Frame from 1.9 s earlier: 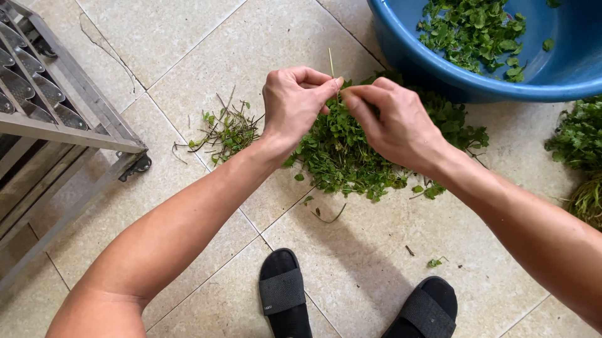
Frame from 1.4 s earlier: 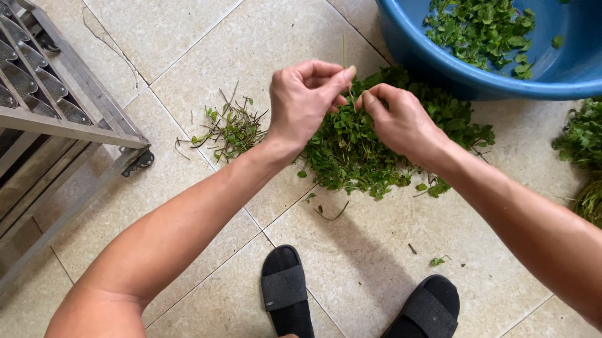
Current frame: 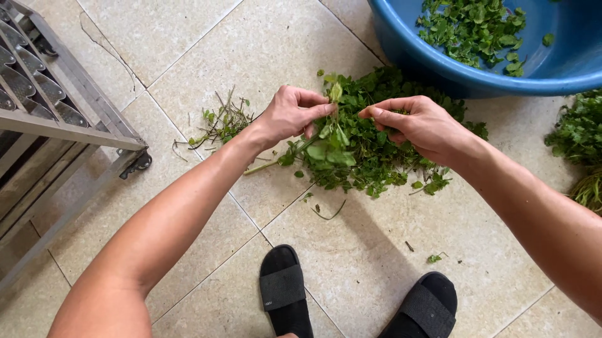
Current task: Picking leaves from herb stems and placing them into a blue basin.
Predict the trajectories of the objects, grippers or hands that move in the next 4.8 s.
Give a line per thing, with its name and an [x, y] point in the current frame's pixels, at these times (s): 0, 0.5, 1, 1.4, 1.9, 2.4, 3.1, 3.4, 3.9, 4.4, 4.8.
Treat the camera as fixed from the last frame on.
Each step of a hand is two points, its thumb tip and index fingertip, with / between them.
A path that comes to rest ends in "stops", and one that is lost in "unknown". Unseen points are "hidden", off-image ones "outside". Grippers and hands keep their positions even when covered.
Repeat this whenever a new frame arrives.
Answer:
herb sprig with broad green leaves: [333, 127] [342, 121] [363, 116] [364, 110] [355, 108] [356, 102] [360, 102] [339, 78] [339, 70] [238, 60] hidden
left hand: [332, 108]/[331, 112] [344, 95]/[342, 97] [359, 86]/[353, 89] [349, 79]/[346, 73] [347, 71]/[344, 75] [357, 78]/[348, 72] [359, 79]/[358, 72] [345, 65]/[338, 61] [341, 61]/[334, 65] [241, 67]/[241, 65] [334, 181]/[336, 185]
right hand: [373, 111]/[362, 118] [375, 100]/[366, 104] [359, 108]/[359, 108] [393, 80]/[386, 98] [358, 113]/[358, 107] [389, 77]/[383, 95] [368, 98]/[369, 104] [388, 75]/[387, 95] [363, 98]/[357, 104] [362, 137]/[364, 154] [357, 150]/[362, 161]

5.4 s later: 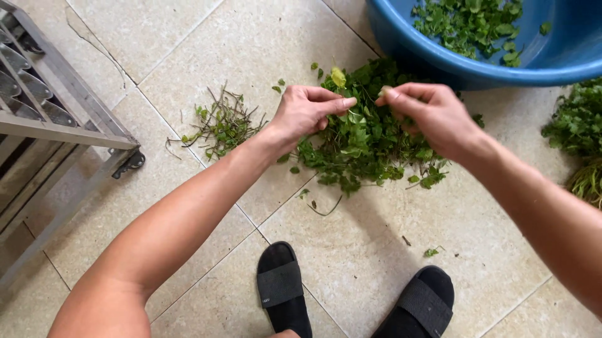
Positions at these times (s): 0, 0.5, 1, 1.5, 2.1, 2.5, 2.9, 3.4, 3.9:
brown-stemmed sprig with yellowish leaves: [350, 108] [356, 100] [353, 91] [352, 90] [343, 87] [340, 82] [338, 71] [329, 58] [325, 54]
left hand: [348, 104]/[345, 108] [354, 86]/[357, 89] [355, 80]/[355, 77] [354, 75]/[349, 76] [340, 67]/[340, 67] [338, 63]/[341, 66] [337, 57]/[334, 54] [333, 55]/[332, 55] [330, 54]/[332, 55]
right hand: [391, 89]/[383, 102] [357, 104]/[355, 107] [360, 102]/[359, 102] [353, 101]/[352, 98] [382, 73]/[375, 90] [352, 118]/[350, 113] [368, 95]/[365, 109] [351, 105]/[353, 104] [360, 89]/[363, 97]

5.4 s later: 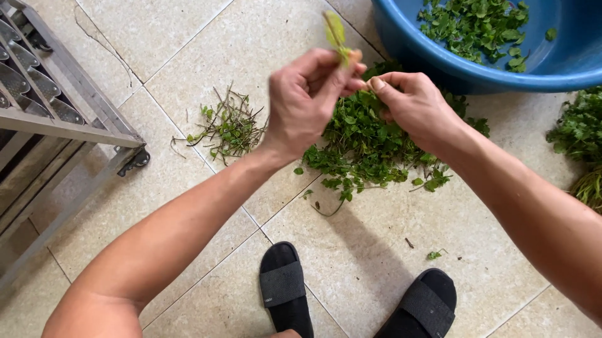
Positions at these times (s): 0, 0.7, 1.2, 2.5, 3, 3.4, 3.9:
brown-stemmed sprig with yellowish leaves: [340, 45] [164, 93] stops
long herb sprig with pointed leaves: hidden hidden [340, 138] [322, 97] [333, 70] [326, 65] [229, 51]
handful of plucked herb leaves: hidden [394, 118] [419, 112] [450, 88] [381, 81] [334, 76] [282, 70]
left hand: [347, 61]/[355, 57] [284, 150]/[287, 158] [330, 143]/[333, 144] [323, 88]/[322, 93] [335, 74]/[338, 80] [326, 64]/[334, 71] [231, 49]/[234, 51]
right hand: [370, 82]/[362, 93] [387, 99]/[371, 105] [404, 80]/[400, 95] [422, 84]/[420, 102] [355, 107]/[347, 86] [350, 102]/[346, 86] [263, 70]/[267, 69]

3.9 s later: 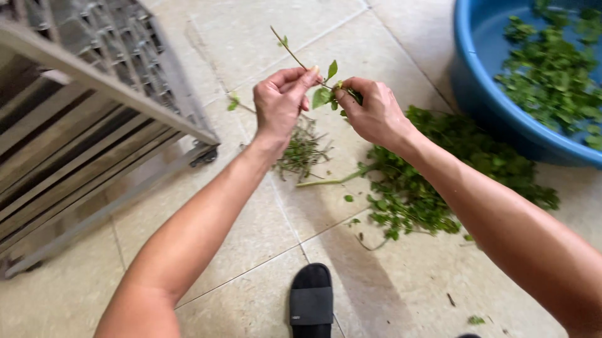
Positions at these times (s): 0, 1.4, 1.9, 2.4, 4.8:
handful of plucked herb leaves: [352, 97] [444, 123] [470, 135] [485, 155] hidden
left hand: [315, 71]/[315, 74] [322, 76]/[320, 71] [387, 220]/[389, 219] [411, 179]/[413, 175] [369, 200]/[369, 197]
right hand: [336, 94]/[337, 93] [437, 103]/[428, 119] [456, 117]/[457, 128] [458, 139]/[454, 146] unknown

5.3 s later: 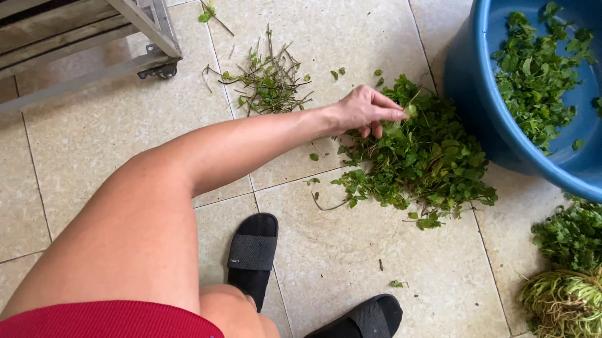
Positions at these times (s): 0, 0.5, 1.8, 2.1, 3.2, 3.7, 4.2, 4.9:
small herb sprig with pale leaves: [409, 110] [433, 96] [471, 87] [472, 62] hidden hidden hidden hidden
small dark green herb sprig: hidden hidden [388, 189] [388, 189] [378, 186] [402, 186] [579, 134] outside
left hand: [404, 117]/[406, 116] [428, 97]/[427, 97] [470, 85]/[469, 86] [467, 76]/[466, 74] [336, 205]/[329, 198] [342, 188]/[340, 185] [541, 110]/[545, 111] outside

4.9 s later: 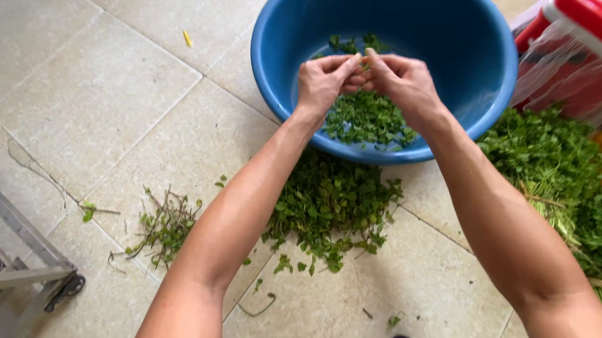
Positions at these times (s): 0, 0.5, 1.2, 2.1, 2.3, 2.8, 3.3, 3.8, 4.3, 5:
short bright green herb sprig: hidden hidden [332, 222] [326, 148] [345, 124] [379, 73] [375, 66] [365, 66] [360, 63] [349, 79]
left hand: [356, 56]/[360, 58] [268, 108]/[271, 106] [224, 198]/[222, 194] [327, 164]/[332, 164] [343, 149]/[349, 146] [347, 76]/[353, 73] [346, 83]/[347, 78] [346, 76]/[345, 68] [364, 65]/[364, 70] [350, 80]/[336, 51]
right hand: [373, 58]/[363, 66] [378, 95]/[389, 77] [331, 228]/[335, 222] [342, 144]/[328, 141] [359, 113]/[339, 114] [389, 57]/[375, 67] [382, 57]/[371, 69] [364, 76]/[361, 86] [364, 78]/[361, 96] [369, 75]/[362, 61]

